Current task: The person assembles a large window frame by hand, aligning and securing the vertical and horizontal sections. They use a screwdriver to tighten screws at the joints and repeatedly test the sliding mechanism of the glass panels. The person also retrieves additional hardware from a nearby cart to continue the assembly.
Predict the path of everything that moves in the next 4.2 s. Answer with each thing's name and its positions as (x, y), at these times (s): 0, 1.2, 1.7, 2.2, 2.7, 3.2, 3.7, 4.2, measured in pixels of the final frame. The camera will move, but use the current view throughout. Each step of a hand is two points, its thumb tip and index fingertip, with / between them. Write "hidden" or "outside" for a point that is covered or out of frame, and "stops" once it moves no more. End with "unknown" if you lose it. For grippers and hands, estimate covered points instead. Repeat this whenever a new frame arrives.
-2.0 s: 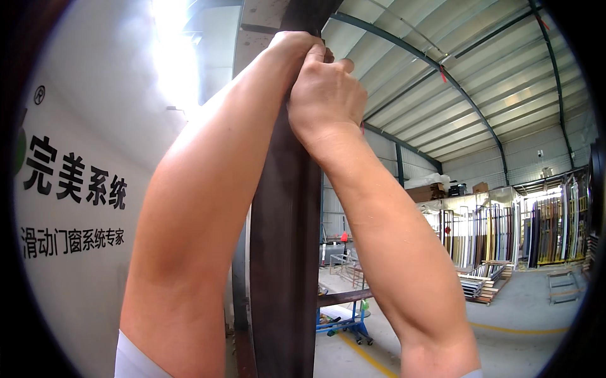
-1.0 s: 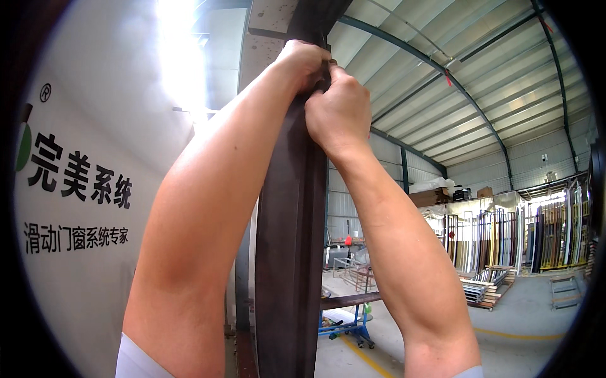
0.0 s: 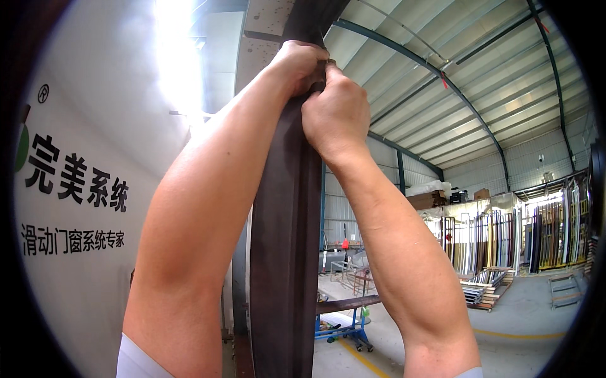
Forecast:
dark green-handled screwdriver: (321, 73) (325, 62) (324, 61) (326, 61) (330, 73) (326, 74) (327, 86) (323, 83)
left hand: (330, 52)/(330, 55) (319, 51)/(324, 56) (315, 50)/(321, 55) (318, 47)/(321, 52) (329, 52)/(332, 55) stops
right hand: (326, 92)/(335, 69) (312, 94)/(319, 81) (311, 96)/(320, 81) (315, 94)/(322, 78) (332, 82)/(333, 64) (324, 80)/(330, 68) (322, 110)/(333, 102) (326, 95)/(330, 95)

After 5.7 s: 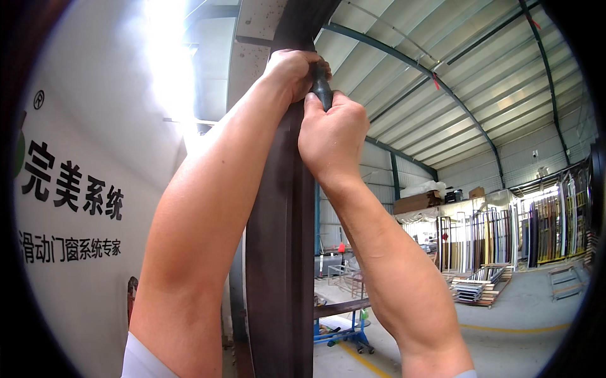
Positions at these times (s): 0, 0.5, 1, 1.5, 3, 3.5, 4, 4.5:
dark green-handled screwdriver: (321, 83) (318, 83) (319, 73) (321, 73) (313, 77) (314, 78) (304, 82) (314, 74)
right hand: (312, 97)/(318, 109) (321, 84)/(309, 89) (310, 97)/(325, 80) (314, 95)/(329, 75) (303, 89)/(314, 71) (302, 92)/(323, 65) (306, 103)/(305, 68) (300, 83)/(322, 102)

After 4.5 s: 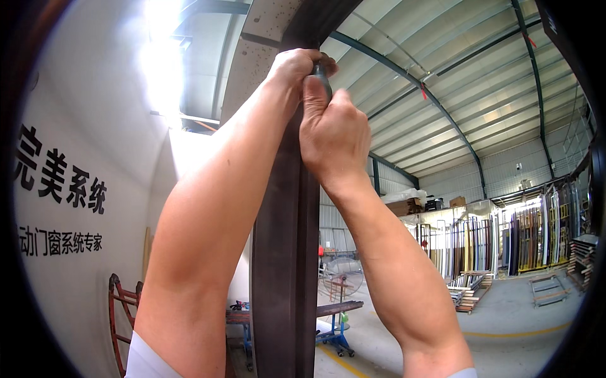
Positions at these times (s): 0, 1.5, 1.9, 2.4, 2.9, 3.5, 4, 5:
dark green-handled screwdriver: (321, 77) (331, 85) (332, 86) (330, 87) (328, 74) (326, 78) (330, 74) (404, 309)
left hand: (319, 52)/(330, 59) (325, 57)/(333, 62) (325, 59)/(337, 65) (325, 58)/(333, 63) (317, 68)/(318, 78) (284, 179)/(292, 173) (284, 182)/(292, 175) (261, 304)/(267, 299)
right hand: (312, 86)/(329, 107) (337, 97)/(330, 119) (337, 97)/(328, 121) (327, 104)/(331, 120) (327, 103)/(336, 80) (326, 95)/(330, 79) (328, 91)/(330, 76) (393, 314)/(394, 311)

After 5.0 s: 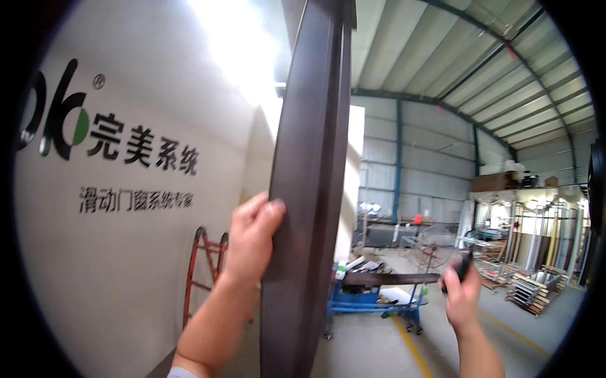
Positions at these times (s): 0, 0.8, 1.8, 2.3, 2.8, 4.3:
dark green-handled screwdriver: (462, 267) outside outside outside outside hidden
right hand: (448, 270)/(450, 267) outside outside outside outside unknown

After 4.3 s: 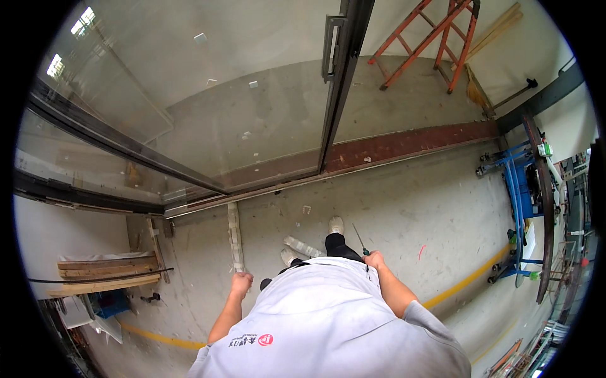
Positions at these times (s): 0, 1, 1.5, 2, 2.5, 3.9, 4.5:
dark green-handled screwdriver: (364, 247) (377, 157) (349, 80) (334, 82) (335, 80) (335, 69) (345, 66)
dark-framed sliding glass door panel: (218, 94) (191, 4) outside outside (195, 4) (202, 44) (174, 59)
left hand: (250, 276)/(252, 279) (118, 152)/(114, 151) (118, 148)/(119, 144) (131, 155)/(127, 150) (117, 153)/(118, 152) (110, 156)/(106, 149) (100, 166)/(93, 164)
right hand: (362, 258)/(368, 259) (362, 162)/(366, 167) (350, 76)/(355, 64) (335, 81)/(346, 68) (321, 77)/(338, 58) (318, 65)/(340, 49) (326, 71)/(323, 49)

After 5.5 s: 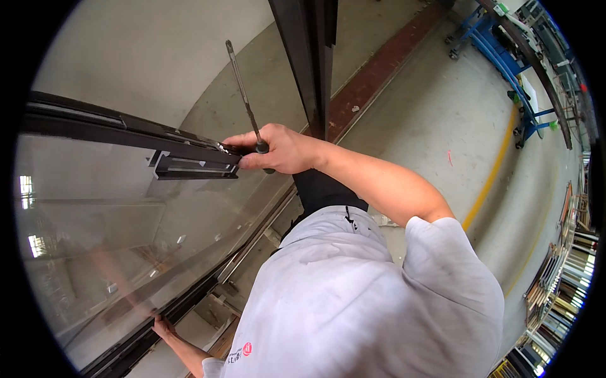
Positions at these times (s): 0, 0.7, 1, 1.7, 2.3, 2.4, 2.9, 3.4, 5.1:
dark green-handled screwdriver: (254, 125) (329, 166) (379, 194) (384, 206) (343, 211) (312, 213) (206, 296) (159, 324) hidden
dark-framed sliding glass door panel: (118, 222) (118, 174) (116, 167) (103, 177) (103, 177) (103, 177) (39, 159) (30, 143) (31, 139)
left hand: (158, 313)/(154, 309) (162, 308)/(157, 306) (168, 307)/(160, 304) (199, 298)/(199, 295) (281, 256)/(282, 251) (282, 241)/(284, 231) (169, 295)/(165, 290) (159, 327)/(158, 323) (141, 322)/(146, 319)
right hand: (243, 165)/(227, 148) (331, 176)/(330, 167) (371, 209)/(373, 205) (375, 220)/(376, 218) (343, 222)/(344, 214) (320, 226)/(319, 218) (247, 206)/(235, 192) (236, 155)/(217, 141) (255, 151)/(234, 141)

